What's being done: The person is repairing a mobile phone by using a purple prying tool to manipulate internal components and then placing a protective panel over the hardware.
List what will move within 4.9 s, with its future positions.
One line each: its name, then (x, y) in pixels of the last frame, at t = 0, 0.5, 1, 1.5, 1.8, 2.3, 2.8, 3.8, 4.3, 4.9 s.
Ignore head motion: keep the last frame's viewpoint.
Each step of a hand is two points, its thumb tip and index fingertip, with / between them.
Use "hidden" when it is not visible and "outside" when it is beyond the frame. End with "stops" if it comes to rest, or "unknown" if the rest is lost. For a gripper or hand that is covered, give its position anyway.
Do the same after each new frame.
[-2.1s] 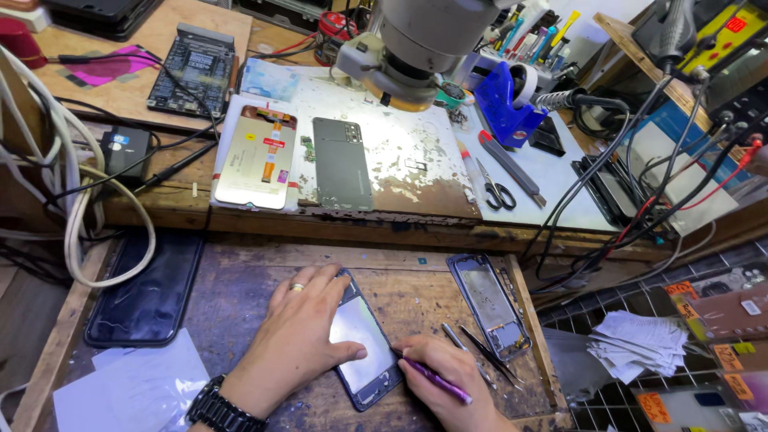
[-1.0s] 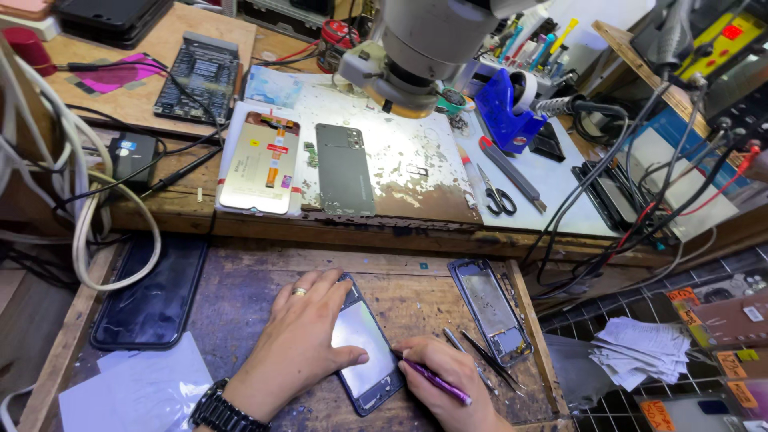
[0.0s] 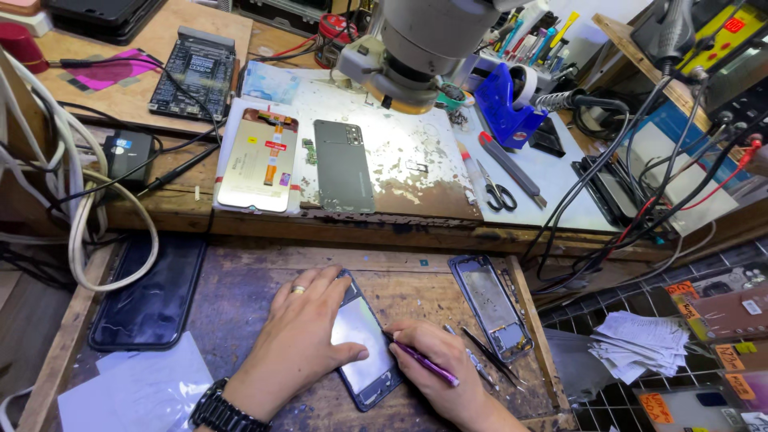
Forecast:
purple prying tool: (425, 362) (422, 362) (424, 365) (423, 363) (426, 371) (421, 377) (420, 375) (417, 366) (439, 368) (413, 336)
right hand: (397, 352)/(400, 344) (395, 352)/(399, 344) (396, 354)/(399, 345) (393, 350)/(396, 341) (396, 355)/(400, 348) (394, 355)/(396, 344) (394, 357)/(396, 346) (390, 350)/(392, 339) (404, 347)/(401, 335) (382, 316)/(383, 311)

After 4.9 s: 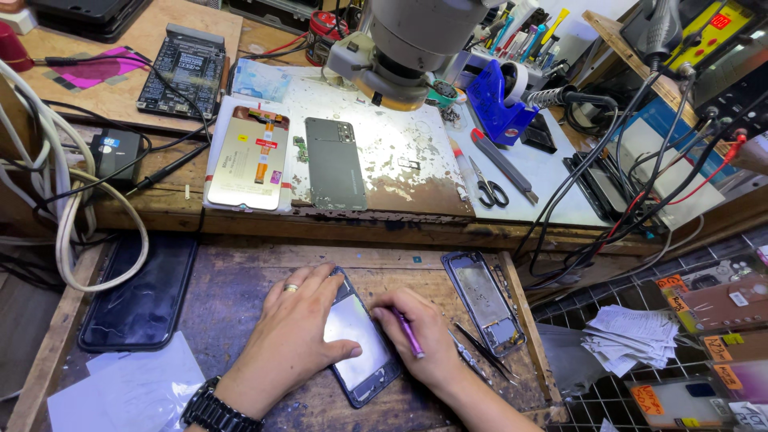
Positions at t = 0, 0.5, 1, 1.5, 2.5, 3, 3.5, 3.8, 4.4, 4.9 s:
purple prying tool: (408, 332) (401, 327) (400, 326) (399, 318) (417, 356) (415, 351) (419, 349) (415, 348) (422, 350) (408, 337)
right hand: (376, 313)/(378, 308) (371, 316)/(380, 311) (370, 313)/(378, 309) (370, 308)/(378, 306) (391, 347)/(386, 329) (389, 343)/(384, 325) (391, 341)/(386, 324) (389, 341)/(384, 326) (393, 342)/(386, 326) (383, 331)/(378, 314)

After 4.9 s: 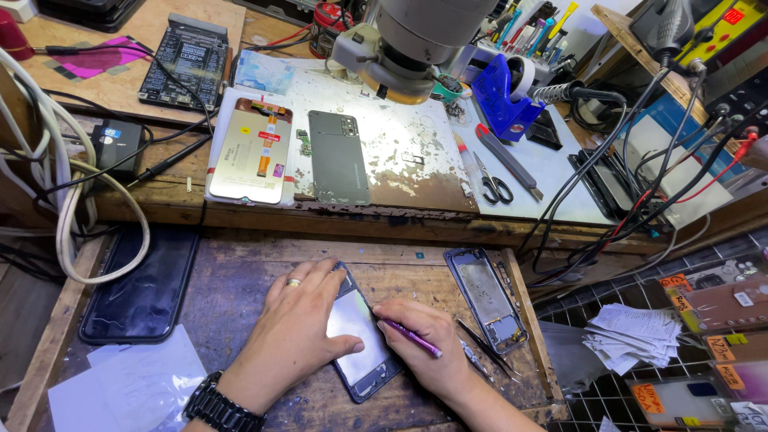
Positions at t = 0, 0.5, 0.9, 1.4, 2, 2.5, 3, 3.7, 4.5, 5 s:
purple prying tool: (409, 335) (413, 338) (417, 335) (407, 332) (410, 330) (414, 334) (404, 320) (405, 320) (412, 328) (417, 330)

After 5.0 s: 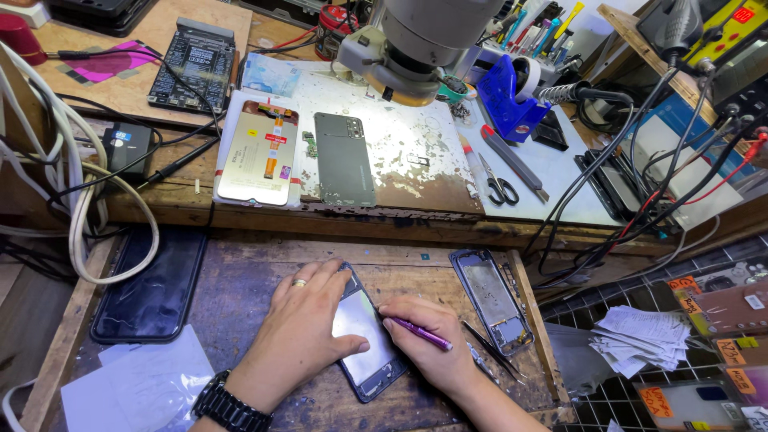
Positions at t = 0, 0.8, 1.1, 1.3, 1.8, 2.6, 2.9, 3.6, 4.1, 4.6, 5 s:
purple prying tool: (419, 331) (421, 315) (386, 319) (370, 328) (424, 303) (419, 332) (413, 344) (405, 336) (403, 338) (409, 336) (403, 332)
right hand: (388, 326)/(382, 312) (391, 301)/(386, 283) (373, 305)/(369, 291) (372, 307)/(373, 295) (398, 291)/(402, 285) (391, 328)/(389, 316) (387, 334)/(390, 317) (384, 325)/(385, 314) (379, 325)/(382, 314) (384, 327)/(386, 317) (378, 321)/(380, 310)

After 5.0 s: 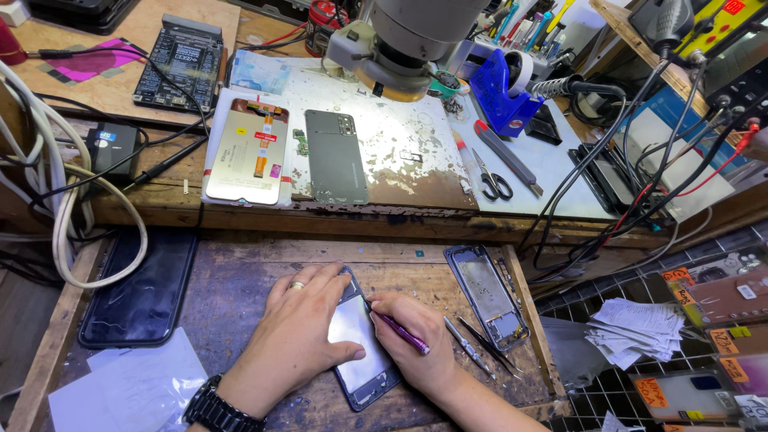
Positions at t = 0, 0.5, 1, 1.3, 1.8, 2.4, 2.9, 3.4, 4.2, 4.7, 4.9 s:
purple prying tool: (400, 330) (407, 331) (397, 320) (406, 325) (402, 320) (405, 325) (399, 321) (402, 325) (405, 314) stops
right hand: (375, 319)/(377, 308) (381, 320)/(382, 308) (373, 311)/(373, 298) (381, 315)/(379, 303) (375, 310)/(376, 299) (380, 315)/(379, 302) (373, 311)/(372, 299) (376, 316)/(375, 301) (380, 306)/(379, 295) stops

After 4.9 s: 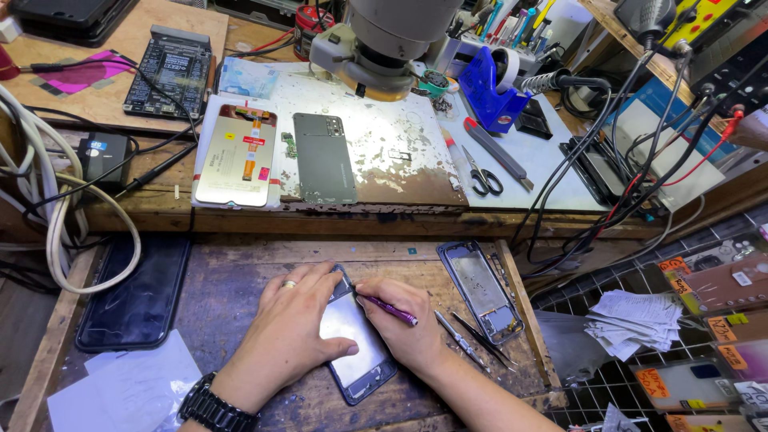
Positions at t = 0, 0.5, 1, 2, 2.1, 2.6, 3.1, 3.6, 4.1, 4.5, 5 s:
purple prying tool: (389, 308) (395, 301) (345, 310) (455, 301) (462, 308) (510, 325) (404, 311) (390, 316) (387, 318) (384, 315) (389, 321)
left hand: (352, 350)/(340, 272) (352, 350)/(339, 272) (352, 347)/(339, 269) (356, 350)/(343, 276) (363, 335)/(353, 272) (405, 342)/(395, 338) (308, 287)/(296, 278) (341, 315)/(323, 272) stops
right hand: (365, 301)/(362, 289) (370, 284)/(366, 269) (356, 290)/(352, 278) (418, 298)/(404, 286) (426, 304)/(408, 294) (473, 315)/(468, 315) (380, 304)/(376, 286) (366, 309)/(367, 295) (363, 307)/(364, 295) stops

